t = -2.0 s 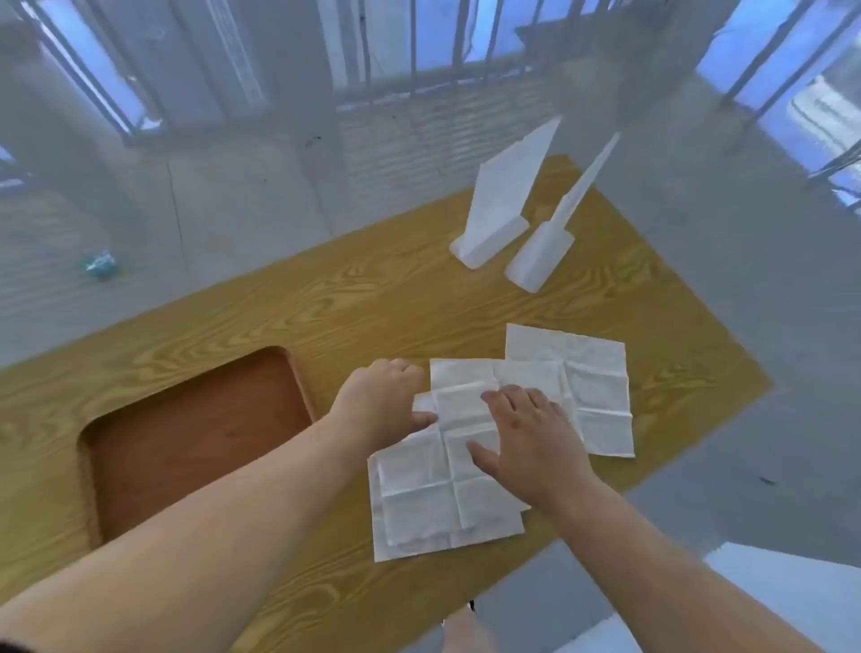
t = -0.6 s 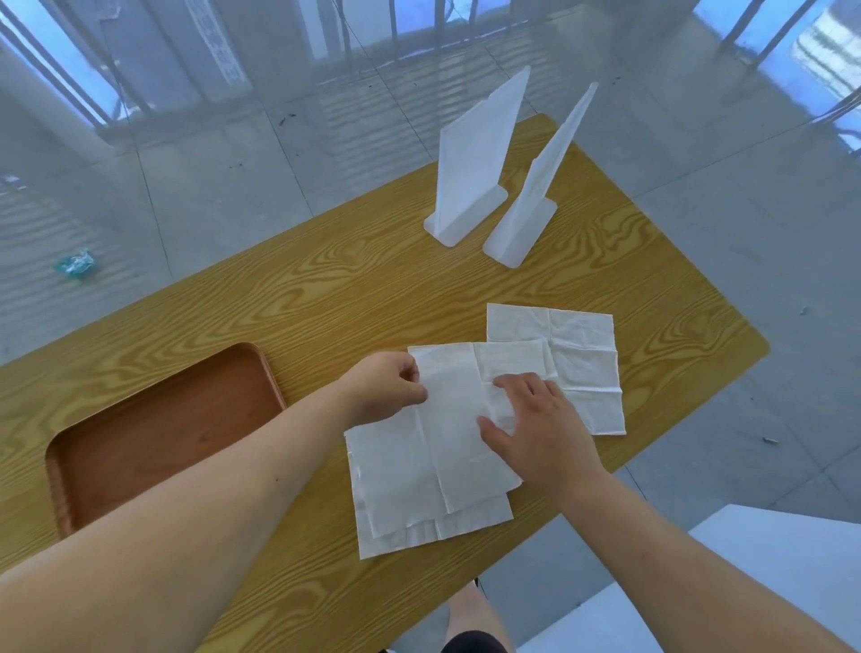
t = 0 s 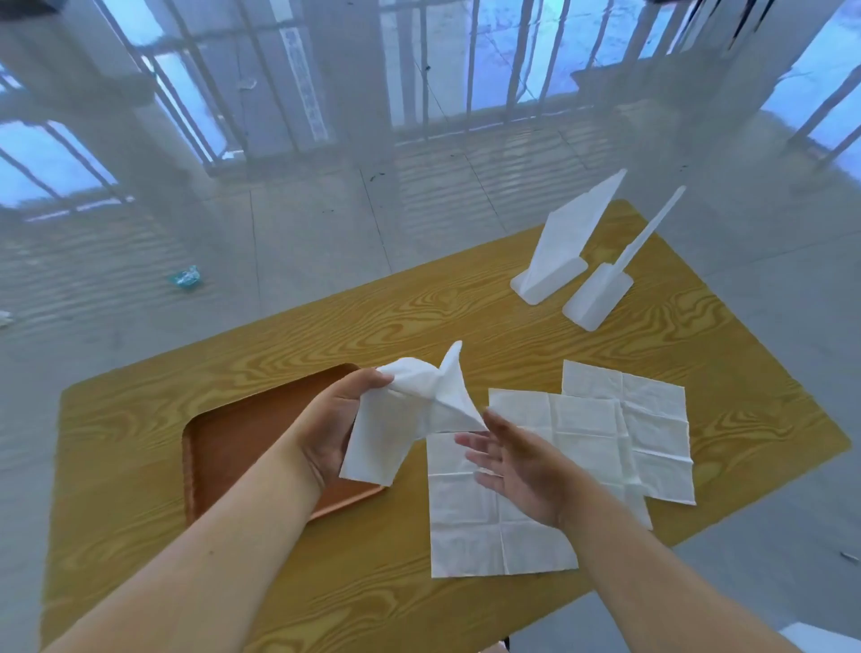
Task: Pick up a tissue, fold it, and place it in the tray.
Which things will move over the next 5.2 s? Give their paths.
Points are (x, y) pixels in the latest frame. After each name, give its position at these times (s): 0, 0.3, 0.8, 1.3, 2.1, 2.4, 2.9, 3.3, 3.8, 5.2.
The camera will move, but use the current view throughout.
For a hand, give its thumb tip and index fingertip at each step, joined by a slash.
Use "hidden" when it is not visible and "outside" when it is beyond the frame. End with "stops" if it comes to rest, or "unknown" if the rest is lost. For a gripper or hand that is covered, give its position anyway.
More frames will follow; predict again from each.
white paper tissue: (410, 404) (368, 411) (370, 386) (365, 400) (371, 402) (376, 405) (347, 403) (345, 391) (322, 381) (317, 416)
left hand: (395, 381)/(422, 387) (351, 395)/(373, 392) (322, 412)/(316, 382) (304, 396)/(299, 386) (364, 419)/(344, 342) (360, 416)/(360, 389) (335, 388)/(344, 381) (326, 416)/(304, 375) (309, 411)/(261, 359) (274, 404)/(282, 409)
right hand: (478, 413)/(463, 426) (417, 414)/(423, 387) (430, 390)/(432, 340) (432, 373)/(422, 357) (361, 348)/(355, 351) (364, 344)/(355, 345) (360, 402)/(373, 356) (372, 396)/(395, 344) (344, 409)/(356, 364) (317, 411)/(317, 406)

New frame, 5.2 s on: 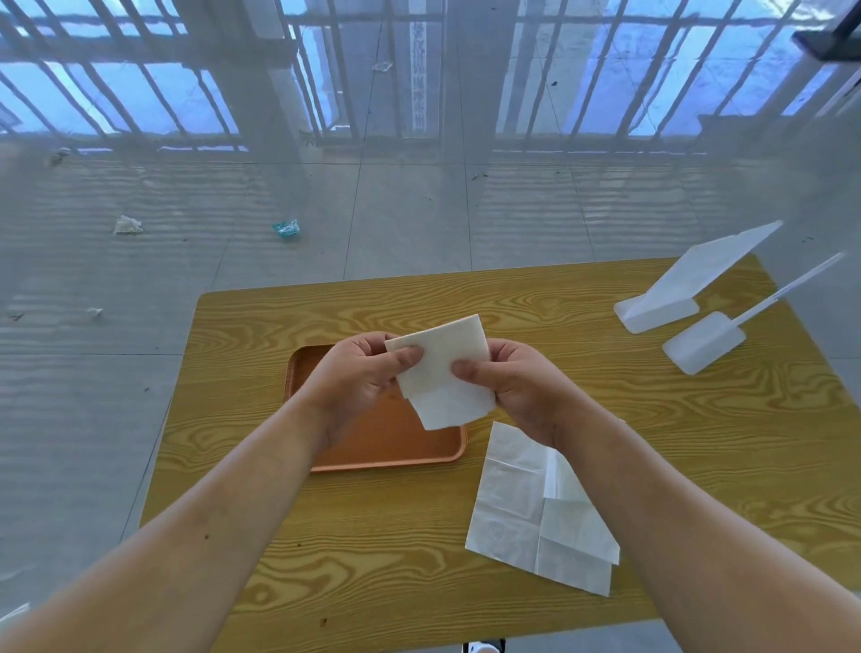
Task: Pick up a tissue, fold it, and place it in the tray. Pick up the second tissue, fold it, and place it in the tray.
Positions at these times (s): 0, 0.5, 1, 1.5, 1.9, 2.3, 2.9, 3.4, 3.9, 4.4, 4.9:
white paper tissue: (443, 372) (444, 356) (365, 379) (382, 395) stops
white paper tissue: (562, 478) (562, 478) (562, 478) (562, 478) (562, 478) (630, 434) (618, 420) (618, 400) (609, 378) (535, 358) (519, 373)
left hand: (421, 348)/(422, 355) (395, 350)/(419, 349) (349, 380)/(340, 361) (484, 420)/(482, 403) (548, 437)/(572, 398) (568, 421)/(569, 419) (572, 404)/(572, 403) (594, 439)/(583, 375) (563, 374)/(568, 385) (500, 331)/(513, 335) (446, 354)/(459, 366)
right hand: (452, 366)/(444, 363) (471, 349)/(448, 342) (395, 383)/(395, 357) (546, 436)/(552, 424) (585, 474)/(602, 454) (570, 485)/(593, 441) (566, 480)/(579, 440) (587, 434)/(583, 431) (564, 367)/(582, 375) (558, 365)/(538, 382) (541, 362)/(536, 358)

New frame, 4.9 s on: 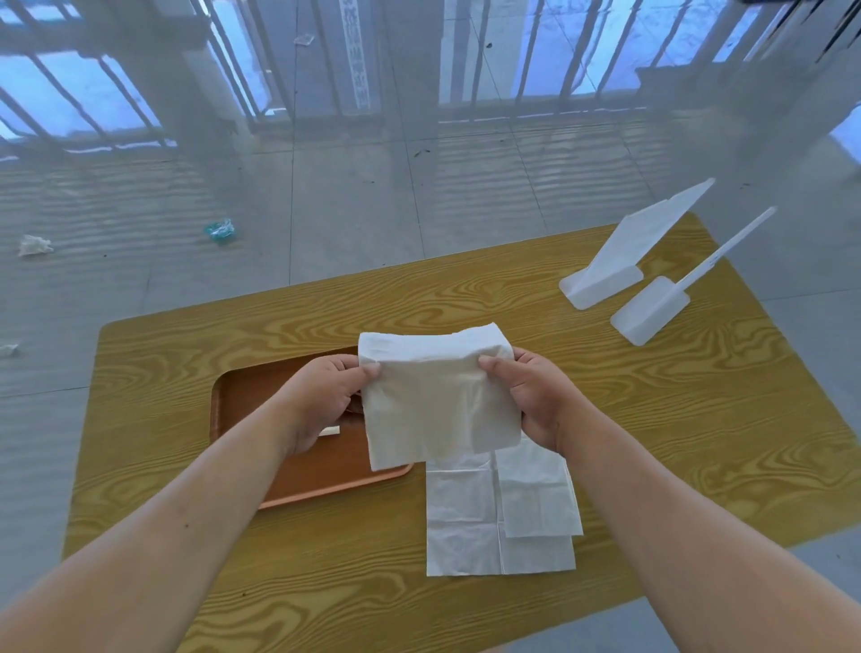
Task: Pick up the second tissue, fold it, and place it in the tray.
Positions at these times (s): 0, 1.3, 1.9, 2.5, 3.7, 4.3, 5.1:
white paper tissue: (437, 394) (427, 343) (399, 366) (404, 389) (391, 373) (341, 382) (284, 412)
left hand: (375, 366)/(391, 378) (348, 333)/(379, 316) (378, 326)/(403, 301) (349, 324)/(334, 305) (376, 363)/(374, 364) (323, 378)/(338, 361) (285, 419)/(259, 376)
right hand: (478, 362)/(470, 360) (520, 363)/(486, 320) (462, 358)/(468, 329) (413, 365)/(402, 357) (423, 360)/(423, 361) (375, 369)/(352, 357) (327, 405)/(337, 372)

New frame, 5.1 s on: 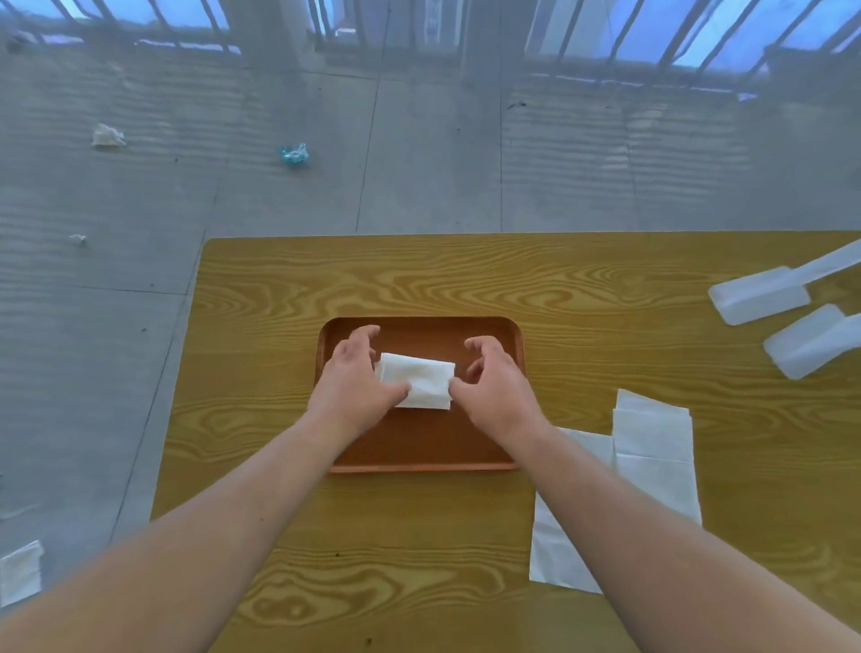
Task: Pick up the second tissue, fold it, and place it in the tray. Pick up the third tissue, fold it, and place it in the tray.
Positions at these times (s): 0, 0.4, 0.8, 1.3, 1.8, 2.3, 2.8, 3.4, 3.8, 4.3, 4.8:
white paper tissue: (416, 381) (450, 398) stops
white paper tissue: (655, 460) (655, 460) (655, 460) (681, 467) (802, 459) (648, 414) (572, 367) (567, 349) (554, 350) (609, 332) (559, 372)
left hand: (406, 385)/(378, 332) (530, 425)/(526, 409) (630, 493)/(628, 479) (639, 482)/(635, 446) (793, 445)/(781, 425) (657, 362)/(633, 361) (534, 338)/(531, 295) (538, 322)/(527, 343) (543, 307)/(553, 318) (578, 387)/(525, 331) (564, 374)/(524, 287)
right hand: (454, 381)/(465, 345) (628, 441)/(636, 430) (623, 513)/(645, 502) (682, 499)/(688, 508) outside (710, 403)/(673, 392) (642, 366)/(687, 295) (655, 328)/(681, 301) (544, 403)/(559, 324) (621, 326)/(581, 321) (574, 372)/(620, 300)

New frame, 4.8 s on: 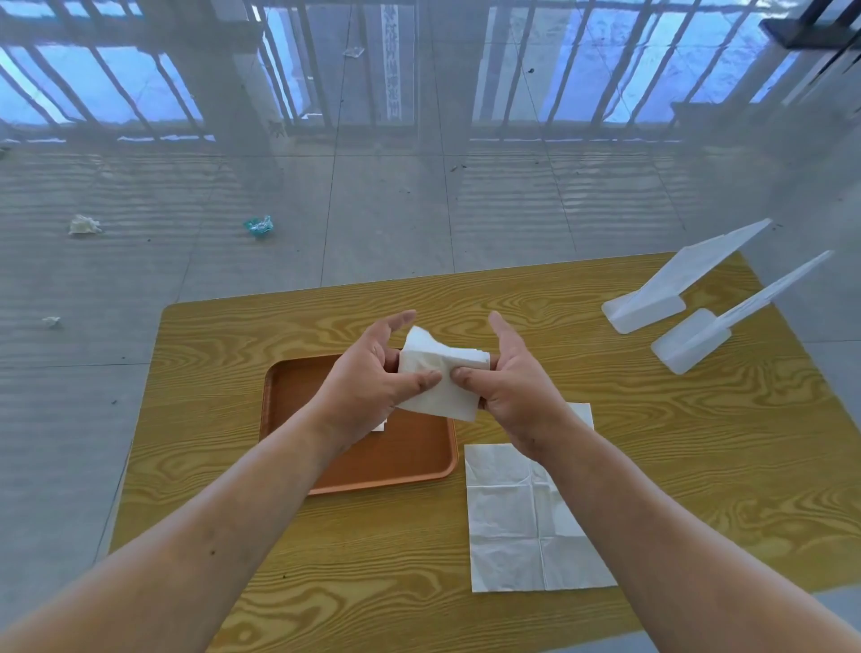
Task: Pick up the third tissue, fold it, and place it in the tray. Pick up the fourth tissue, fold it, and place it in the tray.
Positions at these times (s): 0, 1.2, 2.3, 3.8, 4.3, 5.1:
white paper tissue: (441, 377) (421, 368) (354, 401) (373, 410) stops
white paper tissue: (568, 498) (568, 498) (568, 498) (587, 457) (588, 460) (668, 452)
left hand: (438, 377)/(410, 313) (392, 362)/(399, 364) (337, 408)/(312, 365) (565, 487)/(552, 468) (561, 504)/(555, 469) (612, 433)/(556, 360)
right hand: (452, 376)/(493, 317) (436, 339)/(428, 337) (390, 399)/(396, 366) (579, 492)/(585, 488) (578, 489)/(586, 492) (700, 439)/(676, 431)

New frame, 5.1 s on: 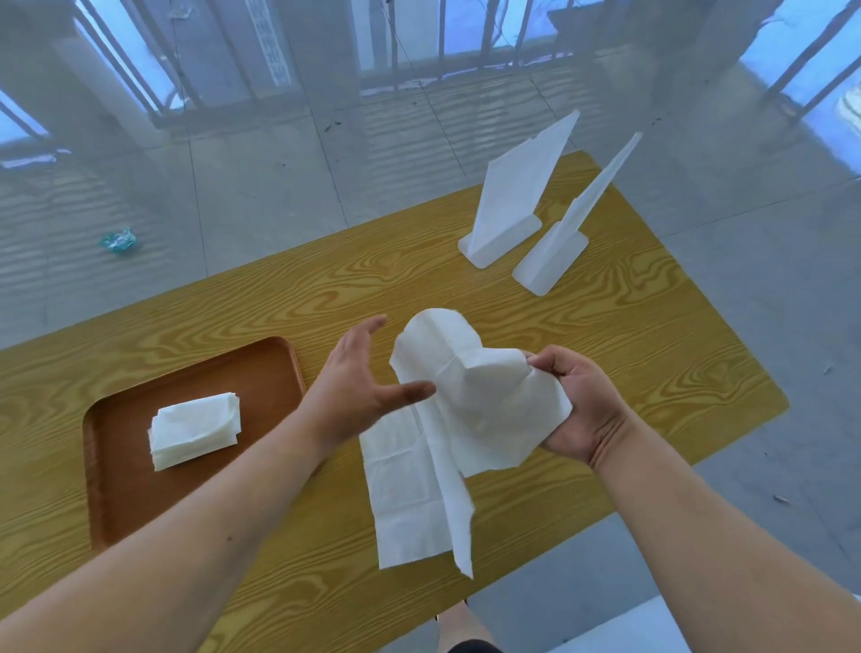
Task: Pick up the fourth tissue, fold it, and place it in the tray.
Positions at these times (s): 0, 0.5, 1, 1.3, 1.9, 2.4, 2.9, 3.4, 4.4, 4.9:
white paper tissue: (482, 393) (396, 385) (305, 373) (277, 373) (273, 359) (237, 365) (242, 360) (246, 369) (161, 430) (169, 426)
left hand: (436, 386)/(385, 319) (363, 352)/(371, 352) (260, 360)/(246, 327) (231, 357)/(211, 309) (228, 359)/(221, 375) (208, 332)/(212, 341) (209, 350)/(180, 305) (215, 347)/(218, 354) (137, 424)/(120, 398) (269, 451)/(277, 428)
right hand: (519, 368)/(501, 365) (492, 294)/(413, 337) (367, 361)/(410, 314) (354, 335)/(370, 264) (341, 305)/(356, 294) (306, 361)/(299, 332) (262, 350)/(267, 350) (263, 342)/(260, 338) (187, 421)/(175, 389) (341, 440)/(355, 444)

